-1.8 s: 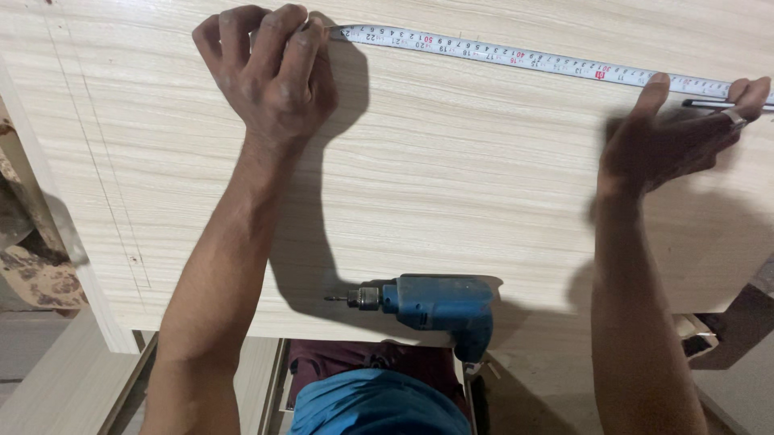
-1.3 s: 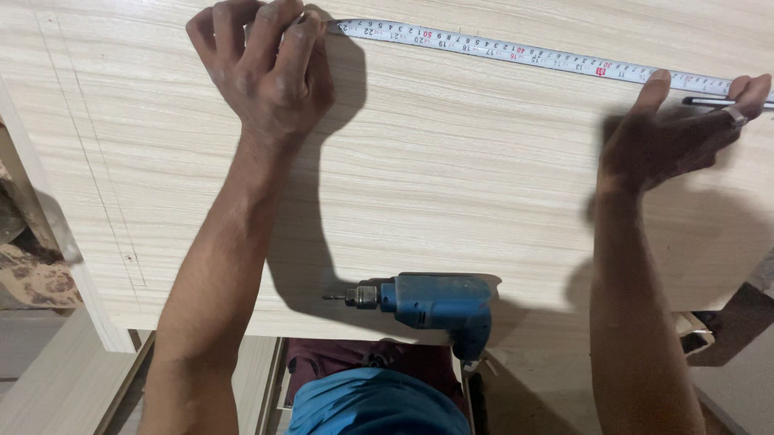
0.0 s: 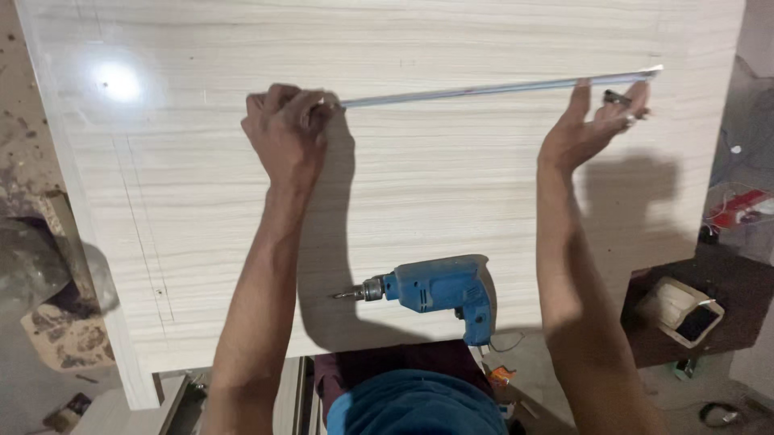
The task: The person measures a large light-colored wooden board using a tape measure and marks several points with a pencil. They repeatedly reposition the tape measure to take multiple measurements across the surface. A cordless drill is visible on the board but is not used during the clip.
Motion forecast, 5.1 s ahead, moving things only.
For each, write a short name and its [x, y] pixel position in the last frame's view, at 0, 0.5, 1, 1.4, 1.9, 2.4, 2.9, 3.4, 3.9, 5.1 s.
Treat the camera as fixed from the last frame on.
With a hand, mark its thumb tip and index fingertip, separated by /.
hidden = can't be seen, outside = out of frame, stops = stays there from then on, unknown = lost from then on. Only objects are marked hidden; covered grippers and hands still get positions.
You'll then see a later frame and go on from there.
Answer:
blue tape measure: [423, 95] [396, 165] [459, 181] [576, 136] [571, 100] [578, 91] [583, 93] [548, 87] [550, 123] [575, 116]
dark striped pencil: [623, 100] [559, 124] [482, 152] [602, 100] [599, 70] [604, 58] [603, 65] [566, 51] [572, 87] [572, 90]
left hand: [327, 101]/[323, 92] [381, 142]/[384, 150] [383, 143]/[392, 158] [300, 82]/[314, 113] [368, 95]/[321, 36] [365, 89]/[324, 40] [356, 86]/[313, 49] [339, 102]/[292, 53] [330, 136]/[288, 84] [515, 141]/[512, 94]
right hand: [581, 88]/[643, 93] [387, 174]/[393, 155] [449, 178]/[460, 164] [544, 118]/[563, 115] [552, 83]/[574, 75] [551, 74]/[577, 63] [558, 80]/[584, 72] [532, 71]/[550, 64] [523, 108]/[544, 98] [557, 126]/[575, 94]

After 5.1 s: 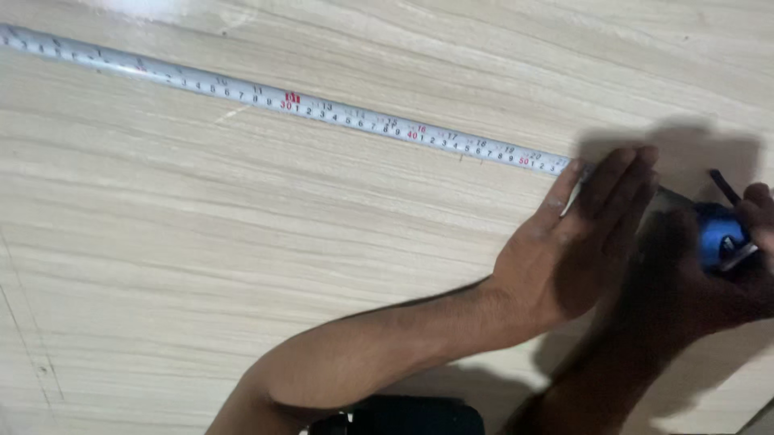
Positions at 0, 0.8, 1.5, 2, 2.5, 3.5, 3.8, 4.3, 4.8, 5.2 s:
blue tape measure: [721, 239] [726, 205] [717, 213] [721, 211] [718, 208] [727, 199] [733, 200] [736, 202] [731, 207] [728, 209]
dark striped pencil: [728, 191] [743, 230] [758, 271] hidden hidden hidden hidden hidden outside outside
left hand: [617, 242]/[639, 178] [637, 256]/[658, 187] [630, 256]/[654, 184] [643, 258]/[665, 183] [640, 246]/[661, 179] [630, 241]/[664, 177] [633, 240]/[671, 174] [632, 244]/[671, 175] [631, 250]/[668, 182] [640, 257]/[663, 184]
right hand: [678, 225]/[732, 203] [721, 212]/[772, 225] [702, 235]/[739, 209] [685, 224]/[717, 211] [661, 210]/[734, 195] [660, 211]/outside [660, 210]/[772, 200] [663, 215]/outside [659, 215]/[770, 204] [669, 212]/[772, 202]

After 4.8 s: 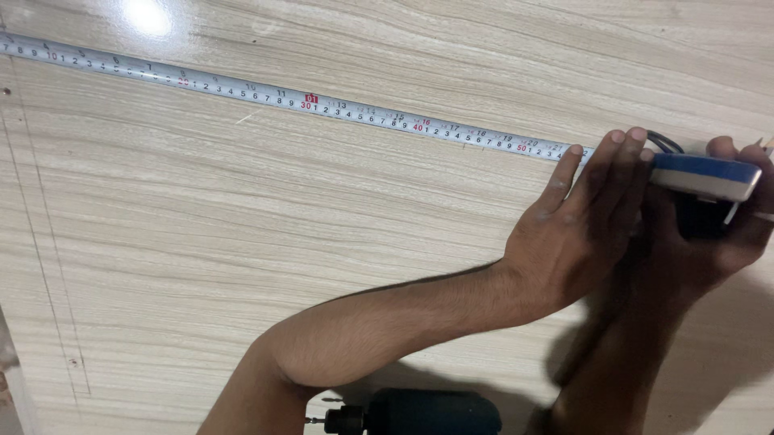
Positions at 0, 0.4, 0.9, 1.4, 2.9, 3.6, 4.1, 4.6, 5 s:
blue tape measure: [704, 175] [702, 176] [681, 170] [701, 184] [711, 198] [711, 197] [711, 194] [715, 194] [719, 193]
dark striped pencil: [764, 146] [764, 148] [743, 135] outside outside outside outside outside outside
left hand: [621, 224]/[645, 157] [630, 230]/[641, 160] [618, 216]/[633, 155] [617, 224]/[635, 161] [637, 259]/[653, 178] [635, 260]/[654, 180] [637, 260]/[651, 177] [642, 258]/[651, 177] [643, 257]/[651, 177]
right hand: [643, 192]/[738, 169] [651, 187]/[738, 166] [772, 165]/[721, 160] [690, 172]/[720, 154] [703, 185]/[718, 173] [708, 185]/[729, 174] [702, 183]/[721, 172] [708, 182]/[724, 169] [709, 181]/[728, 169]

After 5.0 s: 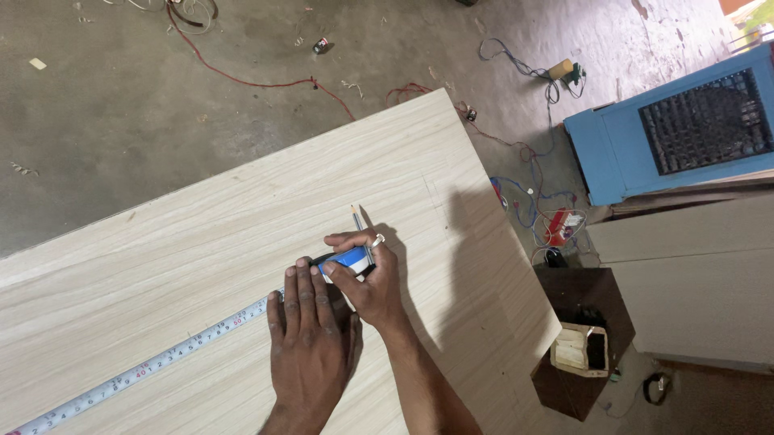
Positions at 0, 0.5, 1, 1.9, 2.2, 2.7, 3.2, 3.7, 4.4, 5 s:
blue tape measure: [346, 261] [345, 259] [341, 259] [345, 259] [330, 263] stops
dark striped pencil: [359, 221] [358, 219] [355, 219] [368, 229] [355, 238] [354, 239] [349, 235] [339, 236] [333, 231] [331, 234]
left hand: [352, 316]/[313, 276] [353, 312]/[312, 274] [353, 311]/[309, 274] [346, 314]/[306, 269] [340, 318]/[295, 274] [323, 313]/[302, 282] [325, 312]/[303, 272] [336, 308]/[304, 278] [337, 304]/[306, 278] [341, 303]/[309, 275]
right hand: [325, 265]/[338, 249] [326, 264]/[337, 248] [323, 263]/[334, 245] [331, 269]/[353, 229] [321, 274]/[336, 247] [327, 277]/[334, 251] [326, 274]/[335, 247] [319, 272]/[331, 250] [311, 265]/[331, 245] [313, 267]/[328, 250]

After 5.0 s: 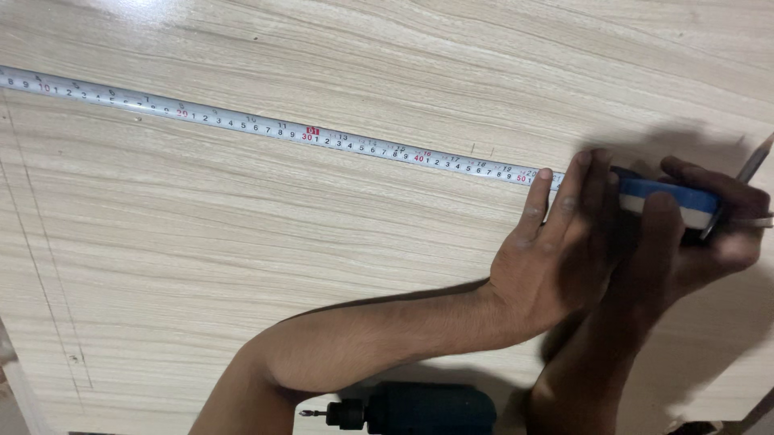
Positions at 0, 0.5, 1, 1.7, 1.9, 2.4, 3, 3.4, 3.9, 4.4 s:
blue tape measure: [669, 199] [666, 201] [658, 203] [661, 198] [657, 198] [656, 196] [679, 200] [662, 170] [686, 160] [749, 181]
dark striped pencil: [745, 175] [741, 175] [729, 177] [728, 179] [722, 181] [721, 178] [592, 190] [519, 159] [525, 139] [577, 165]
left hand: [618, 251]/[614, 185] [617, 247]/[610, 184] [619, 242]/[603, 188] [615, 243]/[609, 187] [629, 242]/[621, 172] [621, 239]/[607, 173] [616, 254]/[613, 182] [623, 255]/[620, 180] [621, 262]/[620, 187] [548, 202]/[609, 173]
right hand: [658, 193]/[686, 182] [659, 197]/[684, 184] [649, 200]/[673, 182] [653, 197]/[674, 177] [646, 204]/[673, 176] [647, 197]/[669, 180] [537, 198]/[567, 186] [491, 154]/[488, 144] [510, 154]/[493, 126] [544, 161]/[533, 130]

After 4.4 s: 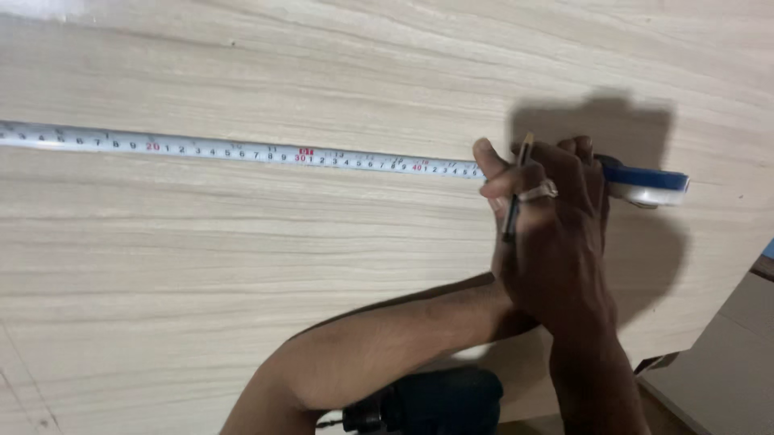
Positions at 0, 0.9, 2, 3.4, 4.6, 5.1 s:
blue tape measure: [647, 185] [602, 205] [624, 216] [640, 225] [631, 228] [645, 216]
dark striped pencil: [516, 187] [498, 180] [513, 194] [510, 207] [506, 206] [570, 214]
left hand: [498, 218]/[543, 188] [489, 203]/[550, 206] [505, 216]/[555, 226] [516, 228]/[560, 245] [511, 235]/[557, 253] [542, 268]/[567, 214]
right hand: [490, 186]/[477, 162] [525, 172]/[538, 165] [509, 197]/[497, 175] [499, 196]/[492, 186] [502, 206]/[493, 187] [552, 190]/[546, 177]

